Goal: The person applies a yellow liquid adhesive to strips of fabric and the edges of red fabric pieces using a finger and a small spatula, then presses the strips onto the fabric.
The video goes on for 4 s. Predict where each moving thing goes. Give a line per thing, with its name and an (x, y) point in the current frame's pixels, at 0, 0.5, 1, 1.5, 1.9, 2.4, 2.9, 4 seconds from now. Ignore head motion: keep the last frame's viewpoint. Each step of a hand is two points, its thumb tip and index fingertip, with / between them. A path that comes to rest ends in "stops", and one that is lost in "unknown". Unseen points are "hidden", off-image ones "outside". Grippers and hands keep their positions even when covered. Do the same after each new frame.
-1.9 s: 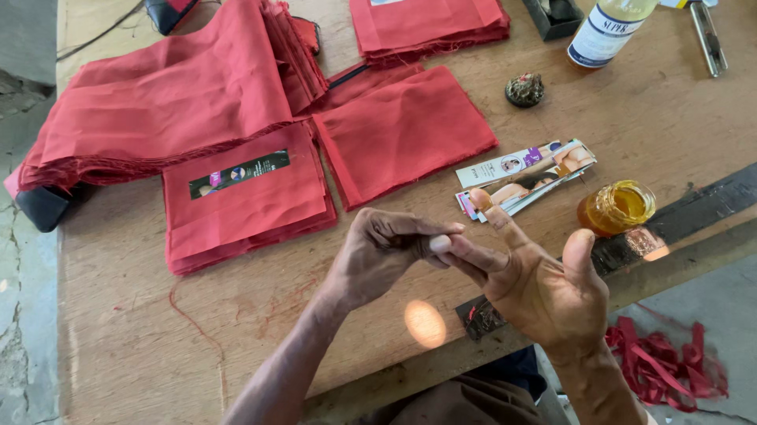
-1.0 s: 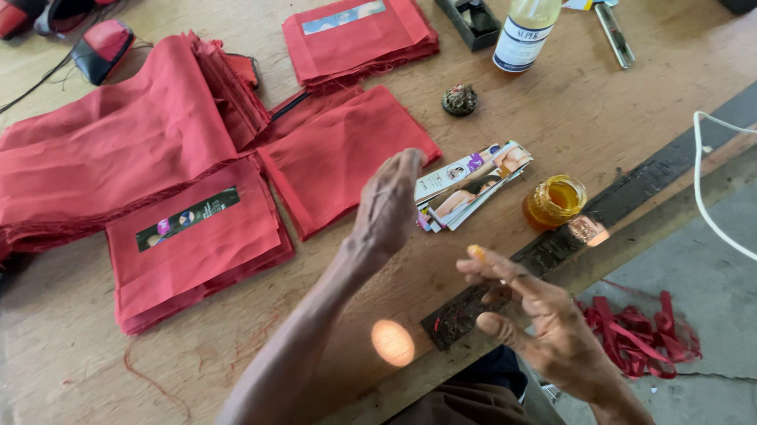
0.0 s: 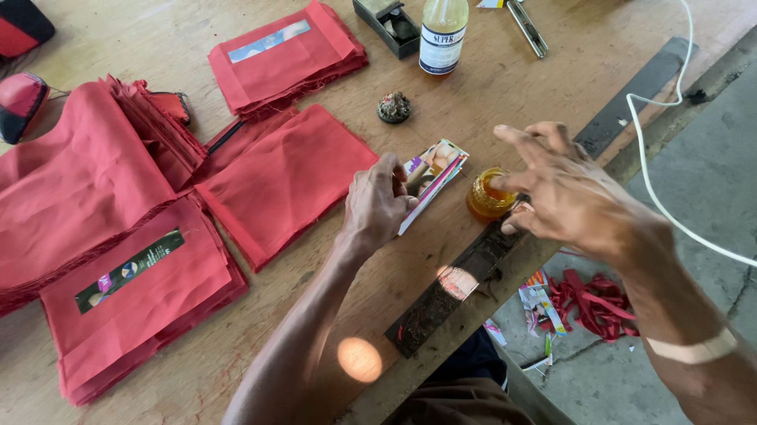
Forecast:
paper strip printed with a woman's picture: (423, 177) (423, 176) (434, 142) (461, 292) (459, 296) stops
bunch of printed paper strips: (428, 185) (426, 192) (415, 193) stops
left hand: (414, 199)/(399, 183) (415, 196)/(402, 177) (415, 170)/(412, 156) (446, 294)/(428, 278) (444, 302)/(426, 288) (445, 301)/(427, 287) (412, 285)/(402, 284) (395, 286)/(392, 288)
right hand: (510, 230)/(497, 181) (520, 226)/(510, 181) (551, 210)/(564, 167) (536, 311)/(545, 239) (508, 337)/(508, 245) (493, 336)/(498, 252) (477, 380)/(456, 299) (520, 233)/(501, 186)

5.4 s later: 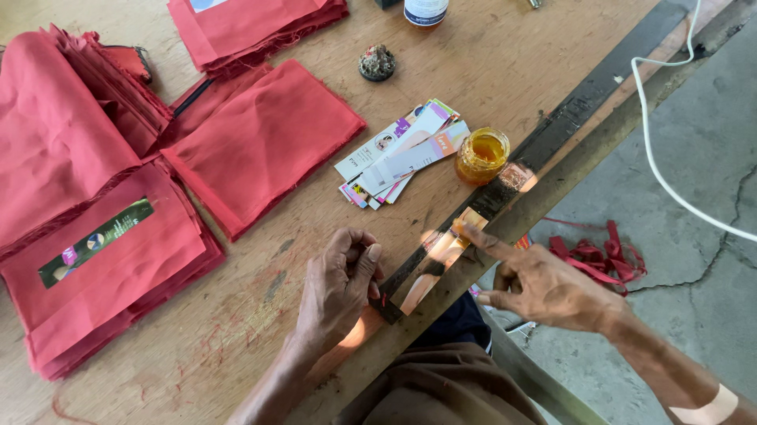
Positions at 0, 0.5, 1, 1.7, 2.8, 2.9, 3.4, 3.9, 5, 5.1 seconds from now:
paper strip printed with a woman's picture: (441, 260) (441, 260) (441, 260) (441, 260) (441, 260) (441, 260) (441, 260) (441, 250) (473, 226) (465, 252)
left hand: (378, 249)/(375, 250) (376, 247)/(372, 249) (368, 243)/(369, 245) (372, 259)/(375, 251) (420, 320)/(396, 293) (418, 316)/(396, 293) (407, 323)/(404, 295) (410, 318)/(404, 296) (309, 208)/(305, 176) (295, 193)/(291, 158)
right hand: (469, 301)/(464, 219) (446, 347)/(414, 274) (460, 332)/(411, 284) (499, 293)/(462, 248) (511, 270)/(471, 222) (517, 264)/(482, 209) (450, 308)/(446, 261) (415, 301)/(411, 270) (530, 242)/(538, 223) (502, 258)/(507, 235)

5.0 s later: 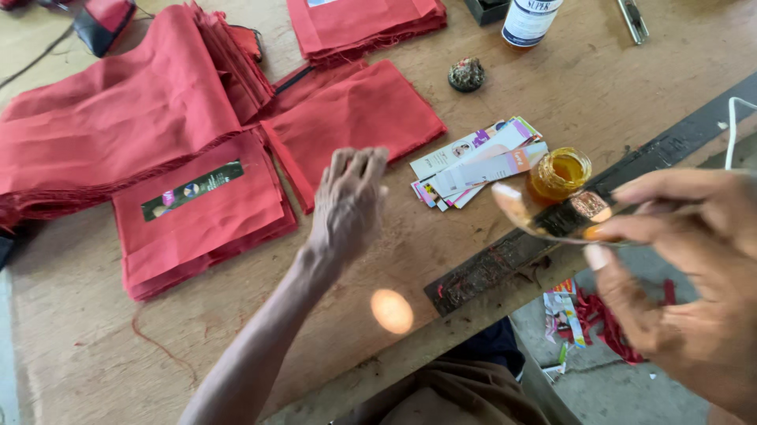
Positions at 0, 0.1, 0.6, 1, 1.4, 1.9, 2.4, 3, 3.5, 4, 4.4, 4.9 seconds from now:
paper strip printed with a woman's picture: (546, 231) (535, 252) (519, 259) (515, 257) (533, 252) (549, 255) (529, 255) (520, 250) (508, 239) (447, 261) (405, 290) (339, 257)
red rectangular fabric piece: (350, 128) (350, 128) (362, 137) (367, 127) (362, 59) (351, 259) (351, 282) stops
left hand: (385, 191)/(388, 160) (372, 176)/(377, 143) (353, 137)/(352, 129) (379, 176)/(360, 109) (347, 110)/(362, 81) (355, 351)/(372, 307) (354, 387)/(375, 349) (364, 304)/(335, 251) (250, 283)/(209, 242) (377, 313)/(383, 272) (348, 321)/(339, 323) (292, 282)/(283, 286)
right hand: (608, 253)/(620, 236) (577, 263)/(586, 242) (546, 273)/(555, 248) (535, 271)/(542, 247) (566, 261)/(574, 242) (585, 260)/(599, 247) (556, 260)/(560, 239) (541, 253)/(549, 231) (527, 252)/(528, 219) (496, 272)/(467, 222) (454, 271)/(448, 259) (375, 241)/(386, 233)

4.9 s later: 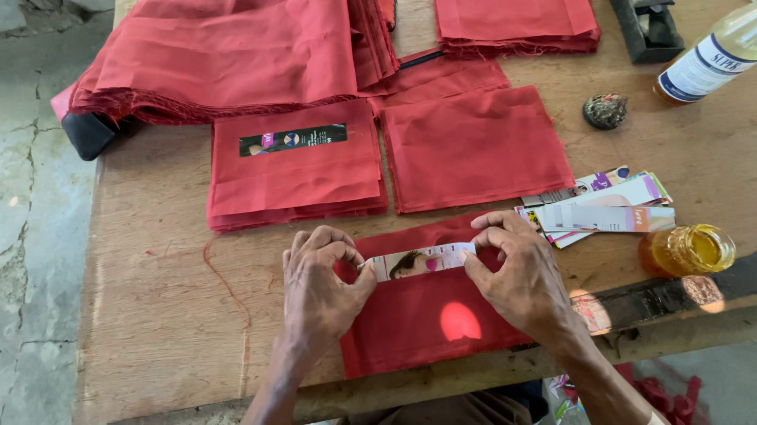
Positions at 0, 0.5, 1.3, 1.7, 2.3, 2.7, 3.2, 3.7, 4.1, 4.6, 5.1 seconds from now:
left hand: (369, 271)/(360, 273) (371, 265)/(360, 269) (374, 267)/(363, 270) (346, 255)/(318, 230) (313, 249)/(271, 228) (350, 269)/(284, 228) stops
right hand: (465, 257)/(477, 252) (462, 249)/(476, 245) (464, 250)/(477, 243) (539, 212)/(558, 170) (602, 243)/(658, 210) (484, 283)/(511, 218) (483, 277)/(515, 208) (485, 277)/(511, 210) (486, 275)/(498, 219) (485, 281)/(489, 223) (484, 279)/(478, 236)

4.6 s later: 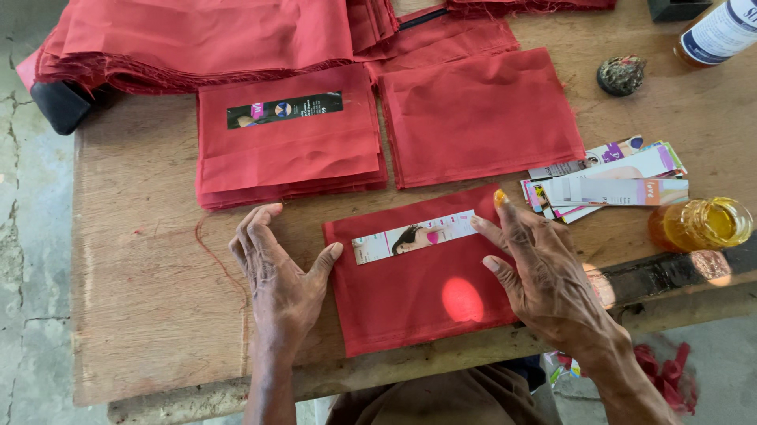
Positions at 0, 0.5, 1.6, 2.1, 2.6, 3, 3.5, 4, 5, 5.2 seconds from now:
paper strip printed with a woman's picture: (415, 237) (415, 237) (415, 237) (415, 237) (415, 237) (415, 237) (415, 237) (415, 237) (415, 237) (442, 234)
red rectangular fabric piece: (427, 269) (427, 269) (427, 269) (427, 269) (427, 269) (427, 269) (427, 269) (427, 269) (429, 278) (460, 291)
left hand: (345, 247)/(280, 207) (343, 249)/(282, 207) (342, 250)/(284, 208) (338, 245)/(282, 203) (364, 256)/(304, 210) (426, 275)/(410, 214) (379, 291)/(326, 245) (388, 292)/(357, 239) (341, 246)/(330, 229) (379, 270)/(357, 227)
right hand: (489, 264)/(497, 202) (489, 261)/(483, 216) (491, 260)/(518, 187) (539, 228)/(570, 165) (412, 285)/(419, 225) (498, 265)/(516, 207) (486, 266)/(502, 205) (477, 260)/(498, 199) (498, 250)/(534, 175) (466, 271)/(471, 156)

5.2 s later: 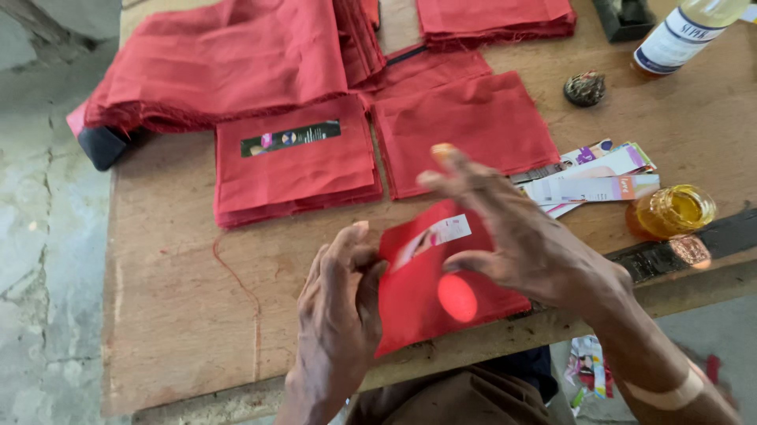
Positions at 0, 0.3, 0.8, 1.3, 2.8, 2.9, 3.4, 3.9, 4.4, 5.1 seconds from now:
paper strip printed with a woman's picture: (428, 240) (418, 245) (397, 256) (392, 216) hidden hidden (392, 247) (280, 143) (289, 159) (285, 162)
red rectangular fabric piece: (442, 275) (431, 310) (397, 290) (388, 229) (455, 244) (455, 246) (387, 261) (282, 170) (290, 179) (296, 184)
left hand: (377, 267)/(357, 228) (391, 288)/(321, 212) (369, 255)/(320, 184) (310, 233)/(254, 174) (415, 236)/(427, 218) (422, 247)/(445, 220) (298, 249)/(291, 219) (226, 166)/(176, 126) (238, 173)/(197, 133) (273, 91)/(231, 53)
right hand: (449, 266)/(440, 169) (425, 270)/(367, 171) (388, 277)/(377, 151) (478, 213)/(486, 116) (488, 251)/(482, 109) (466, 245)/(440, 124) (456, 251)/(451, 161) (354, 128)/(371, 64) (360, 145)/(351, 107) (373, 193)/(354, 148)

